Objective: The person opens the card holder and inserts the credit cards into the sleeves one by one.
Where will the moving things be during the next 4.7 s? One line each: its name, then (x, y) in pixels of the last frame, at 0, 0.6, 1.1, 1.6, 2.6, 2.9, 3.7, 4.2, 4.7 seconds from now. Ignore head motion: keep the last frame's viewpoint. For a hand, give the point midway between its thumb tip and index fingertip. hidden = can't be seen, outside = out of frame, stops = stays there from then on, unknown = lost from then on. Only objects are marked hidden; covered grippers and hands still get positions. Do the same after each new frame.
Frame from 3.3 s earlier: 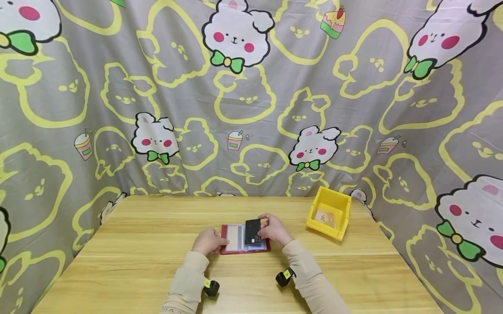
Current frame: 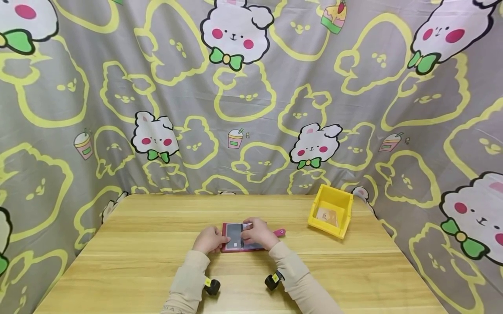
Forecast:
right hand: (242, 230) (292, 202) (330, 196) (332, 201) (333, 200) (334, 200) (335, 198) (329, 210) (332, 208)

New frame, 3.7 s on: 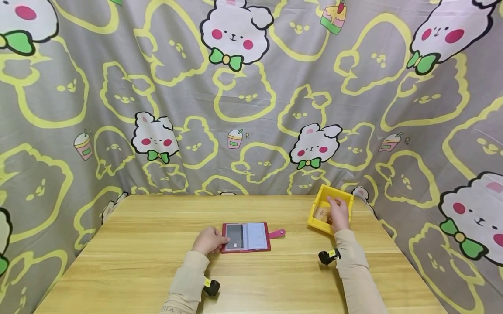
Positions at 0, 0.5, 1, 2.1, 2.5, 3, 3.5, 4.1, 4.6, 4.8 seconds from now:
orange credit card: (323, 212) (322, 212) (321, 212) (278, 210) (255, 222) (245, 222) (238, 231) stops
left hand: (224, 243) (224, 243) (224, 243) (245, 221) (250, 223) (239, 222) (232, 232) (233, 235) stops
right hand: (334, 198) (328, 210) (331, 208) (288, 206) (263, 218) (266, 214) (278, 229) (281, 235) stops

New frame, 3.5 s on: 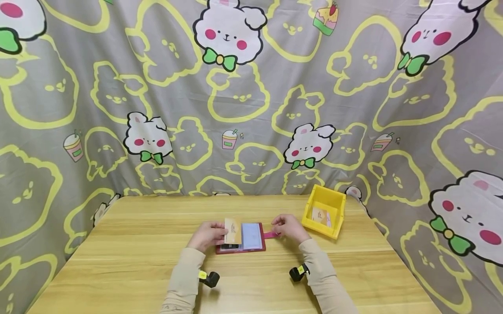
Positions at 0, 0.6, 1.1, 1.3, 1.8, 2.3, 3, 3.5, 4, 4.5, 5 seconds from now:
orange credit card: (233, 231) (234, 233) (234, 234) (235, 234) (233, 230) (235, 234) (240, 236) (248, 236) (250, 236) (249, 234) (247, 231)
left hand: (227, 232) (227, 236) (229, 237) (229, 236) (225, 233) (229, 235) (234, 238) (242, 237) (246, 245) stops

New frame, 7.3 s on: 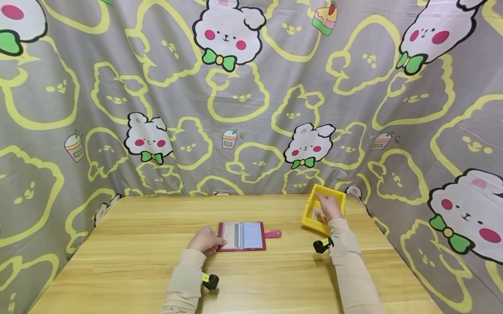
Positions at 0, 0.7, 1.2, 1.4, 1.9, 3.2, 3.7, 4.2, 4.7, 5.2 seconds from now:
orange credit card: (318, 215) (316, 213) (316, 213) (316, 214) (316, 212) (270, 217) (251, 229) (247, 231) stops
right hand: (323, 195) (324, 200) (327, 197) (325, 199) (322, 209) (278, 214) (256, 225) stops

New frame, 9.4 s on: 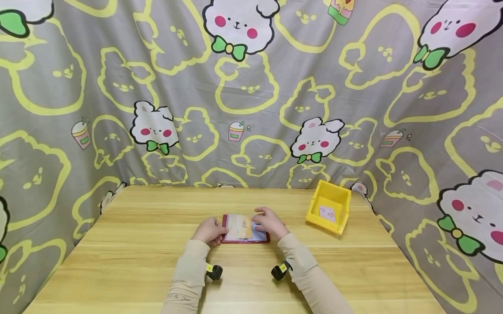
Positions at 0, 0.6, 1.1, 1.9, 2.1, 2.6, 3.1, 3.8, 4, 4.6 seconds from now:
right hand: (253, 216) (245, 216) (242, 216) (296, 194) (314, 191) (329, 198) (328, 197) (329, 201) (328, 205) (333, 205)

